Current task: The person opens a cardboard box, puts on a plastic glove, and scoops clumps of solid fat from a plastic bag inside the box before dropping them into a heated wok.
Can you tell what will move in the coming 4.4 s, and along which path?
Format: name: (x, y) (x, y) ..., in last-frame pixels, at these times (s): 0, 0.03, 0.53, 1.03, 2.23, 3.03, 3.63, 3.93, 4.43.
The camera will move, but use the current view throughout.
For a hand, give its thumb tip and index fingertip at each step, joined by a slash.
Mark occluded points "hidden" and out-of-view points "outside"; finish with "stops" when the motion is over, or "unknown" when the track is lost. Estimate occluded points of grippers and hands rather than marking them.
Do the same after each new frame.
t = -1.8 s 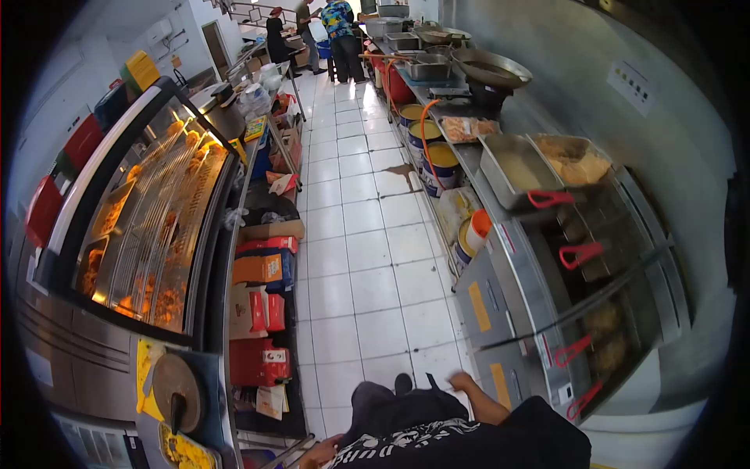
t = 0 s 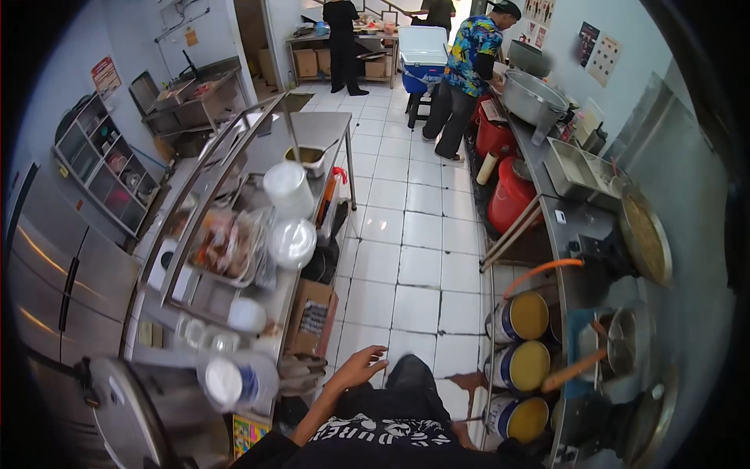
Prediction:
left hand: (385, 361)/(381, 349) (389, 347)/(386, 336) (402, 200)/(398, 201) (390, 106)/(390, 111) (370, 50)/(370, 53) (369, 45)/(371, 49) (369, 55)/(368, 62) stops
right hand: (446, 417)/(448, 416) (448, 413)/(449, 414) (466, 213)/(465, 214) (451, 187)/(453, 190) (392, 72)/(393, 75) (381, 60)/(382, 63) stops

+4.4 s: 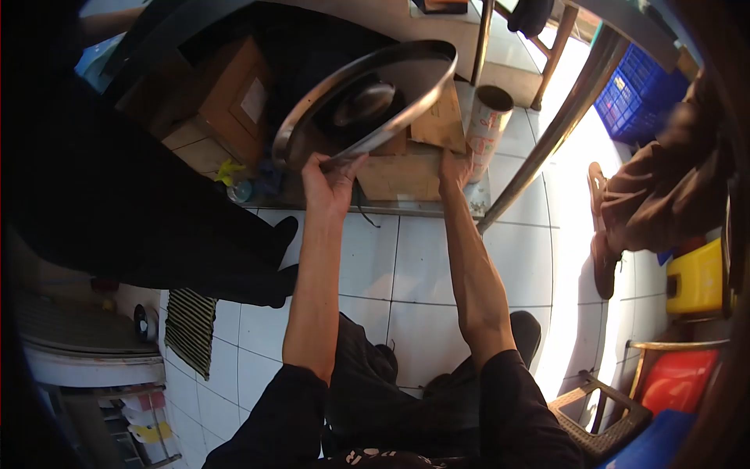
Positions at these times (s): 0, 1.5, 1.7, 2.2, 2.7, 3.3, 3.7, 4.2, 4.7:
round steel lid: (364, 103) (375, 117) (392, 115) (416, 110) (405, 117) (404, 132) (417, 159) (425, 156) (438, 151)
brown cardboard box: (404, 158) (450, 297) (450, 303) (463, 310) (447, 310) stops
printed white film roll: (485, 131) (485, 131) (485, 131) (485, 131) (485, 131) (511, 94) (513, 63) (480, 92) (399, 107)
left hand: (325, 155)/(335, 152) (324, 179)/(335, 174) (342, 176)/(352, 173) (373, 171)/(390, 157) (374, 172)/(392, 167) (389, 185)/(398, 182) (419, 202)/(424, 197) (428, 211)/(429, 208) (447, 201)/(457, 200)
right hand: (443, 149)/(469, 138) (503, 333)/(500, 334) (507, 348)/(504, 347) (522, 360)/(524, 355) (528, 197)/(538, 172) (502, 83)/(513, 71) (506, 58)/(520, 48) (477, 81)/(492, 74) (398, 92)/(415, 77)

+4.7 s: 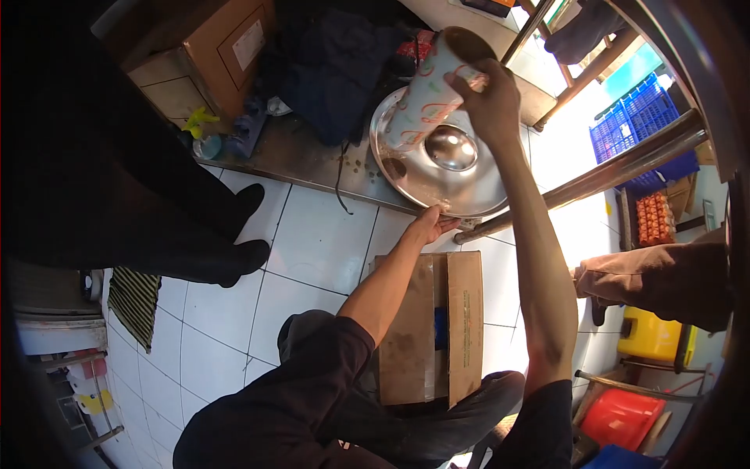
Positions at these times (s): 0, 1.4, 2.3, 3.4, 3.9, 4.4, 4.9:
round steel lid: (446, 150) (461, 151) (484, 168) hidden hidden hidden hidden
brown cardboard box: (429, 328) (429, 328) (461, 334) hidden hidden hidden hidden
printed white film roll: (434, 94) (362, 100) (391, 117) hidden hidden hidden hidden
left hand: (444, 207)/(453, 208) (466, 205)/(464, 208) (418, 347)/(394, 324) unknown
right hand: (450, 78)/(473, 68) (372, 108)/(393, 65) (501, 381)/(494, 376) unknown

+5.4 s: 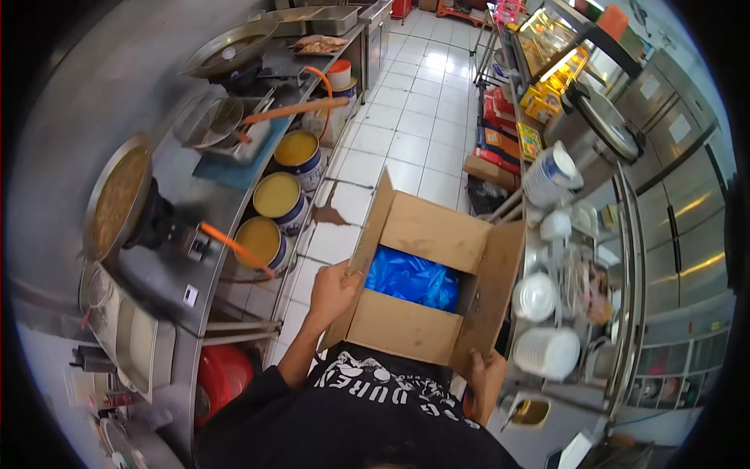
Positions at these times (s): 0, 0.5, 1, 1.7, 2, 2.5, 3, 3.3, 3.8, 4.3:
brown cardboard box: (420, 284) (440, 119) (427, 68) (421, 50) (418, 51) (414, 58) (414, 54) (412, 54) (398, 66) (399, 100)
left hand: (360, 275)/(358, 270) (396, 122)/(392, 122) (344, 75)/(349, 79) (299, 91)/(303, 88) (301, 89)/(306, 84) (302, 90)/(305, 84) (304, 85)/(307, 81) (318, 95)/(324, 92) (381, 94)/(378, 97) (401, 103)/(400, 101)
right hand: (477, 351)/(478, 347) (499, 148)/(500, 151) (459, 69)/(459, 71) (447, 48)/(450, 52) (442, 50)/(445, 53) (439, 55)/(441, 59) (437, 52)/(440, 55) (434, 54)/(436, 56) (415, 73)/(417, 75) (422, 106)/(422, 107)

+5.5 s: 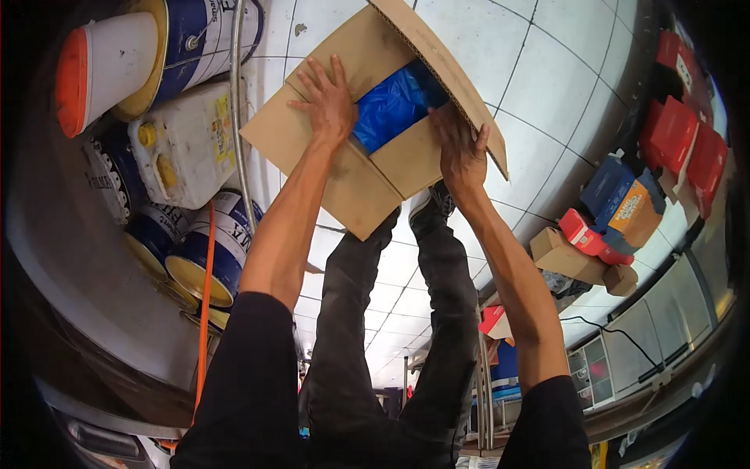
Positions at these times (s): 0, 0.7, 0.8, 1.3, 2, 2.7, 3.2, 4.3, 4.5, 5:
brown cardboard box: (377, 117) (387, 149) (384, 153) (388, 155) (375, 156) (380, 128) stops
blue plastic bag: (396, 106) (396, 106) (396, 106) (396, 106) (332, 130) (304, 229) (302, 274) (320, 241) (326, 230) (322, 261)
left hand: (348, 102)/(331, 58) (282, 171)/(242, 161) (305, 181)/(258, 163) (350, 175)/(297, 152) (332, 160)/(306, 126) (228, 265)/(227, 247) (225, 289)/(234, 268) (289, 309)/(293, 295) (278, 313)/(280, 295) (240, 344)/(241, 329)
right hand: (450, 143)/(433, 114) (485, 193)/(506, 168) (469, 180)/(498, 159) (404, 156)/(408, 132) (396, 130)/(405, 122) (357, 338)/(342, 325) (380, 389)/(369, 379) (388, 149)/(396, 142) (439, 105)/(448, 99) (503, 93)/(494, 101)

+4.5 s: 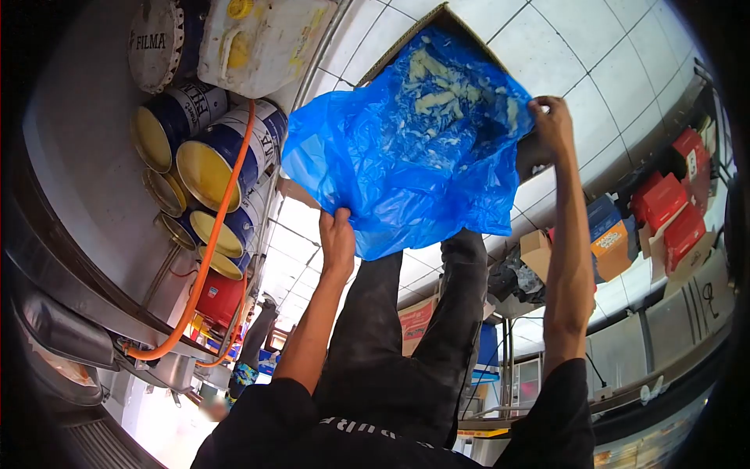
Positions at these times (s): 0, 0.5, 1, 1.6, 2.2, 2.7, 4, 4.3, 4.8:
blue plastic bag: (408, 152) (406, 171) (398, 192) (501, 202) (422, 153) (429, 151) stops
left hand: (344, 209)/(346, 194) (279, 236)/(279, 222) (276, 281)/(282, 266) (459, 369)/(468, 364) (328, 231)/(323, 213) (404, 357)/(405, 334) (539, 451)/(546, 438) (531, 461)/(538, 448) outside/(526, 458)
right hand: (530, 102)/(534, 101) (580, 116)/(569, 117) (578, 204)/(572, 211) (553, 227)/(562, 219) (543, 273)/(566, 240) (553, 437)/(588, 388) outside outside/(560, 465) (566, 457)/(566, 453)

